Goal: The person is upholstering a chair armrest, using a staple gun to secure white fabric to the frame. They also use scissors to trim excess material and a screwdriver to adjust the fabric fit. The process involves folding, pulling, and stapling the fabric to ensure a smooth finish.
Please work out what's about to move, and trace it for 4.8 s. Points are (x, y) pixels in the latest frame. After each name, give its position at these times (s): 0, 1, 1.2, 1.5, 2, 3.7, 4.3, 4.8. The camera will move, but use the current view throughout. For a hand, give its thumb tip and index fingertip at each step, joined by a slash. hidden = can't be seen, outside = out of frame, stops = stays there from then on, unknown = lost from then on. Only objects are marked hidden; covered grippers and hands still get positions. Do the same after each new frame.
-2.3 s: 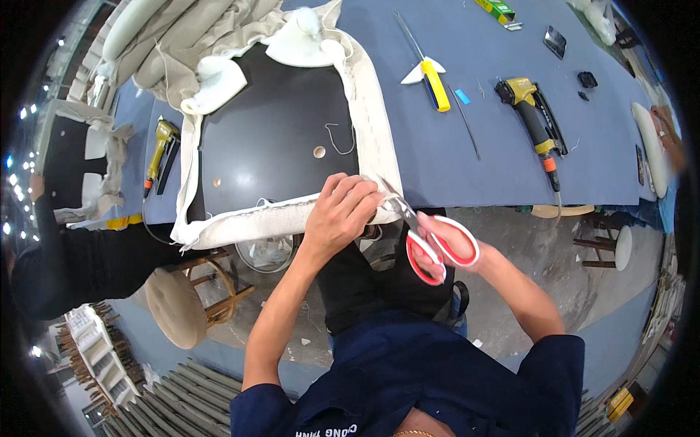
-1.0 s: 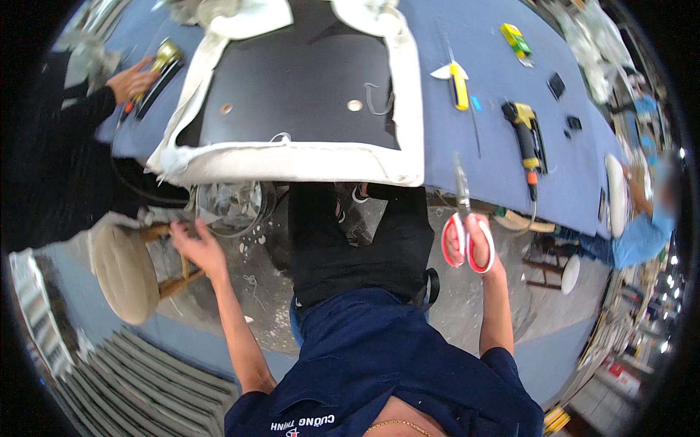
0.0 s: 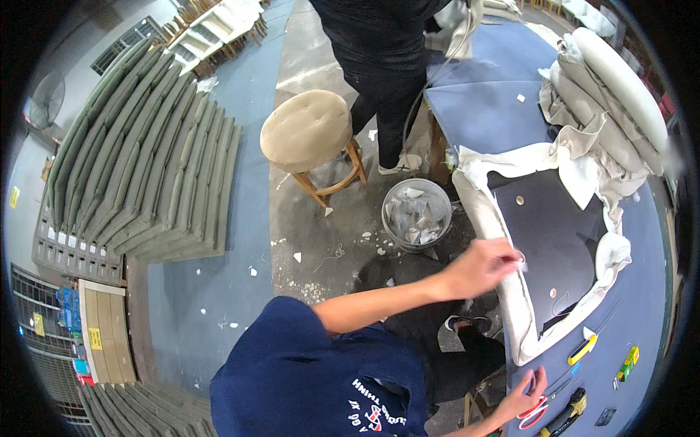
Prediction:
cream fabric chair cushion with black backing: (544, 246) (557, 266) (562, 268) (571, 269) (569, 270) (567, 279) (568, 276) (573, 270)
left hand: (514, 266)/(516, 263) (510, 348)/(524, 353) (514, 346)/(526, 354) (532, 351)/(542, 355) (533, 350)/(539, 350) (525, 347)/(536, 355) (531, 346)/(543, 351) (535, 343)/(543, 342)
right hand: (532, 374)/(542, 370) (506, 351)/(525, 353) (509, 351)/(528, 355) (525, 357)/(536, 359) (526, 350)/(538, 352) (524, 353)/(539, 353) (530, 353)/(537, 351) (530, 354)/(537, 353)

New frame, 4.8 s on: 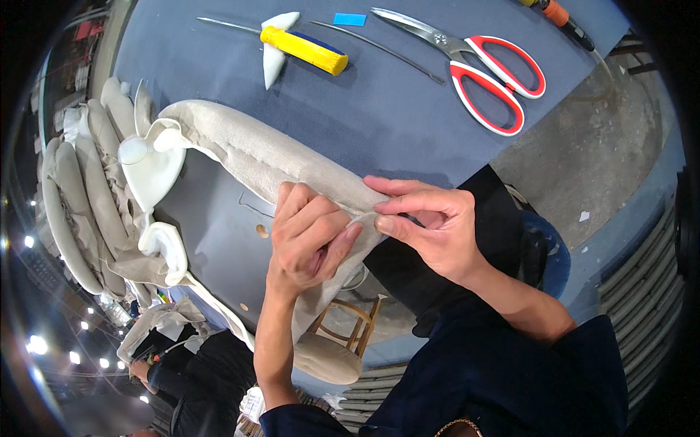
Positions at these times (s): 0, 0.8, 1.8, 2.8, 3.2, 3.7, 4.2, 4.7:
cream fabric chair cushion with black backing: (235, 213) (231, 233) (240, 237) (242, 235) (230, 248) (222, 248) (216, 246) (241, 274)
yellow and black staple gun: (547, 9) (547, 9) (580, 10) (453, 187) (531, 164) outside (529, 4) (529, 4)
thin dark metal rod: (378, 47) (378, 47) (378, 47) (378, 47) (378, 47) (378, 47) (400, 30) (438, 261)
left hand: (361, 227)/(347, 223) (358, 188)/(344, 193) (362, 158)/(356, 152) (360, 157)/(352, 147) (337, 161)/(322, 158) (337, 171)/(325, 168) (339, 166)/(325, 160) (399, 271)/(383, 251)
right hand: (383, 225)/(375, 206) (372, 201)/(364, 179) outside (416, 212)/(437, 195) (481, 182)/(526, 135) outside (414, 34)/(409, 28) (450, 255)/(460, 247)

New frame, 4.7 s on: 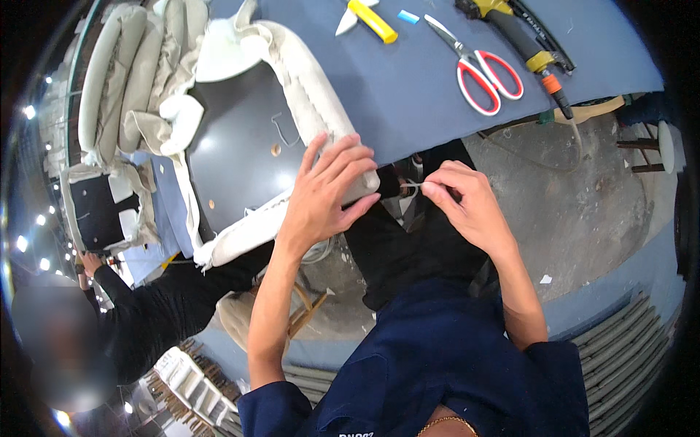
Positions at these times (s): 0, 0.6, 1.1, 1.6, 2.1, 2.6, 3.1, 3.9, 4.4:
cream fabric chair cushion with black backing: (249, 142) (254, 147) (252, 144) (236, 144) (246, 120) (259, 112) (246, 119) (248, 117) (248, 104)
yellow-handled screwdriver: (364, 14) (364, 14) (364, 14) (370, 11) outside outside outside (406, 21) (470, 42)
thin dark metal rod: (413, 186) (390, 181) (389, 181) (411, 89) stops
left hand: (376, 198)/(371, 168) (377, 189)/(370, 178) (379, 186)/(370, 179) (371, 187)/(377, 151) (387, 97)/(373, 42) (398, 93)/(381, 41) (379, 88)/(360, 49) (374, 93)/(351, 54) (355, 108)/(353, 60)
right hand: (424, 186)/(433, 188) (389, 183)/(411, 179) (389, 184)/(400, 187) (380, 27)/(389, 12) outside outside outside (392, 23)/(398, 19) (461, 35)/(458, 34)

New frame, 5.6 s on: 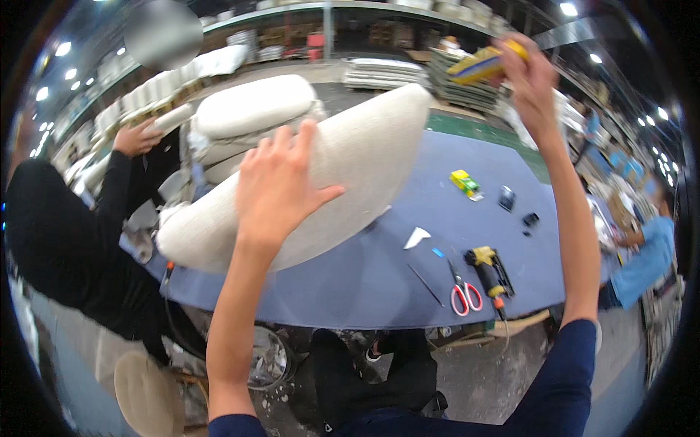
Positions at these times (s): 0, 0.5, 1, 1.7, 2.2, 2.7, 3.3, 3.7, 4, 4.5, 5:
cream fabric chair cushion with black backing: (317, 186) (336, 193) (343, 190) (260, 194) (267, 193) (266, 190) (306, 205) (213, 223) (202, 235) (187, 243) (214, 224)
yellow-handled screwdriver: (498, 57) (446, 18) (494, 60) (419, 272) (419, 273) (418, 277) (417, 275) (420, 278) (468, 220) (372, 266) (367, 274)
left hand: (331, 188)/(308, 128) (345, 195)/(329, 134) (364, 182)/(349, 124) (236, 185)/(222, 165) (207, 197)/(243, 207) (258, 256)/(281, 250) (297, 178)/(290, 131) (202, 144)/(193, 82) (193, 177)/(198, 141) (195, 170)/(157, 144) (223, 172)/(200, 134)
right hand: (503, 47)/(495, 39) outside (497, 48)/(491, 46) (419, 263)/(417, 257) (418, 267)/(415, 263) (419, 267)/(415, 264) (417, 270)/(417, 260) (414, 273)/(416, 259) (468, 212)/(454, 199) (375, 282)/(361, 250) (366, 291)/(367, 259)

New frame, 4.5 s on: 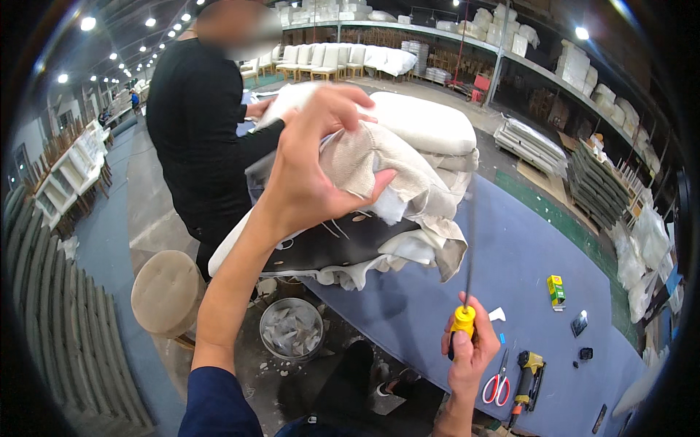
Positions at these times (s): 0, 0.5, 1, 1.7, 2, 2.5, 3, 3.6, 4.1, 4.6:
cream fabric chair cushion with black backing: (350, 219) (372, 215) (390, 214) (402, 220) (404, 222) (403, 221) (401, 223) (410, 225) (426, 234) (419, 232)
yellow-handled screwdriver: (464, 317) (453, 321) (450, 325) (457, 327) (450, 330) (451, 332) (462, 338) (406, 311) (400, 321) (405, 312)
left hand: (389, 167)/(368, 127) (403, 180)/(395, 137) (423, 201)/(423, 145) (411, 196)/(447, 157) (409, 197)/(447, 160) (412, 204)/(444, 164) (413, 211)/(445, 172) (424, 201)/(451, 168) (433, 222)/(458, 183) (416, 226)/(453, 185)
right hand: (460, 330)/(461, 300) (444, 334)/(460, 309) (445, 334)/(458, 308) (456, 331)/(455, 315) (445, 332)/(447, 321) (446, 335)/(448, 324) (457, 342)/(459, 331) (409, 311)/(388, 318) (399, 322)/(384, 332) (397, 312)/(395, 320)

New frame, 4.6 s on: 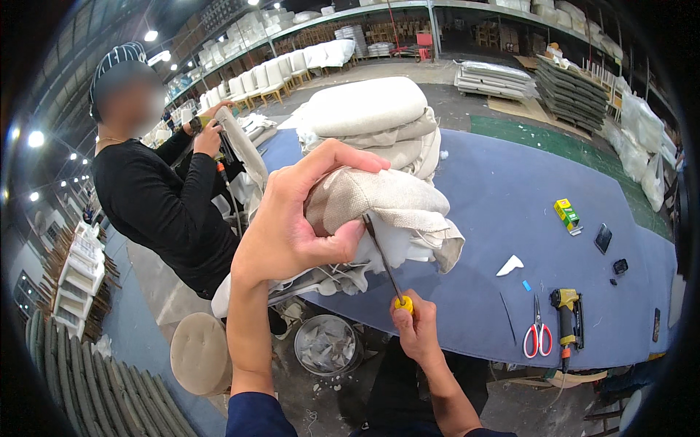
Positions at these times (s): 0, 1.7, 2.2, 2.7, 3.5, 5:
cream fabric chair cushion with black backing: (350, 235) hidden hidden (463, 262) (323, 236) (400, 152)
yellow-handled screwdriver: (401, 303) (393, 264) (463, 289) (514, 306) (528, 301) (490, 175)
right hand: (391, 307)/(395, 313) (396, 262)/(395, 269) (387, 200)/(398, 245) (515, 301)/(497, 333) (522, 294)/(526, 313) (482, 172)/(487, 192)

